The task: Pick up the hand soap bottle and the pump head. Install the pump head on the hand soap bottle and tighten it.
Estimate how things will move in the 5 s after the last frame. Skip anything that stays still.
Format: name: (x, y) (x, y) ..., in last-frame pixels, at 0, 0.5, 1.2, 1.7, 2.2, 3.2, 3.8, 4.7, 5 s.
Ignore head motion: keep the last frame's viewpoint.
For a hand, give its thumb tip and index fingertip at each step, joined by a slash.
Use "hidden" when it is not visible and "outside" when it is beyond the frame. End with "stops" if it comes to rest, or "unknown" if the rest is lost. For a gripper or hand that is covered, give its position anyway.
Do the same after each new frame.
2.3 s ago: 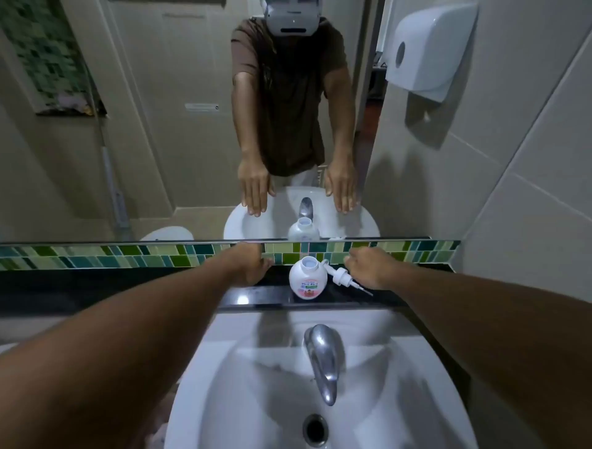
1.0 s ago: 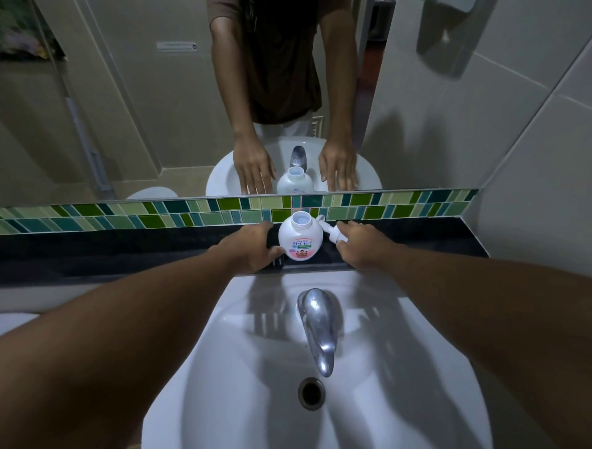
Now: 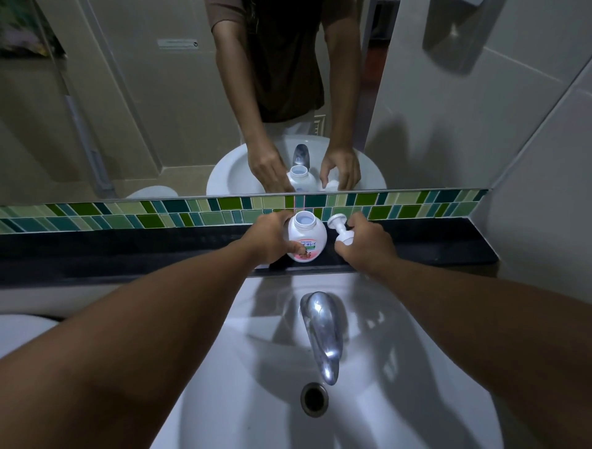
white pump head: (343, 232) (326, 168) (309, 190) (307, 209) stops
right hand: (338, 244)/(350, 230) (317, 190)/(324, 175) (301, 212)/(315, 197) (300, 228)/(311, 213) (295, 232)/(311, 207) (286, 220)/(308, 210) (311, 226)/(307, 204) (290, 229)/(316, 217) (294, 229)/(312, 189)

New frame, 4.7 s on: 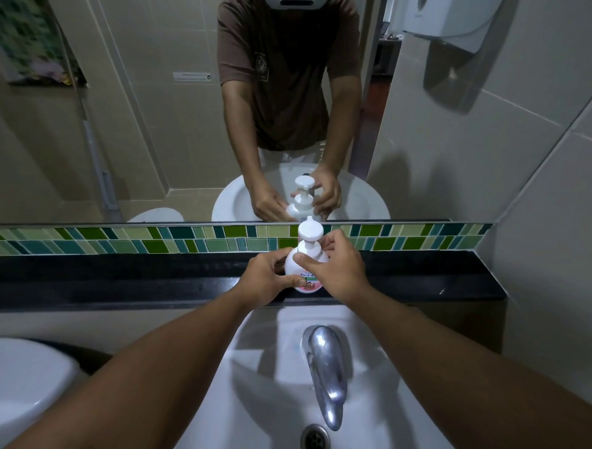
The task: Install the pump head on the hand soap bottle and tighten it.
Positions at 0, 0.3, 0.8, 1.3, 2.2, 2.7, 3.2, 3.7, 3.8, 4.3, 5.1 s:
right hand: (295, 260)/(321, 248) (299, 260)/(318, 221) (288, 257)/(323, 238) (302, 260)/(313, 247) (307, 255)/(312, 238) (302, 255)/(312, 241) (289, 253)/(310, 245) (312, 245)/(311, 213) stops

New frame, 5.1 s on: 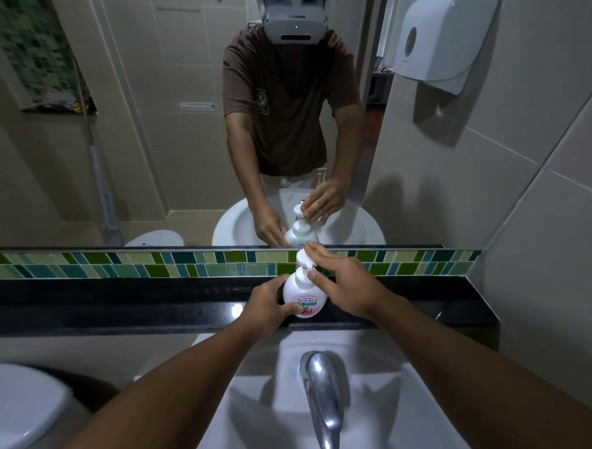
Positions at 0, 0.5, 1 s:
left hand: (304, 311)/(299, 282) (305, 313)/(297, 281) (294, 318)/(291, 283)
right hand: (310, 272)/(307, 243) (316, 282)/(313, 239) (314, 284)/(317, 237)

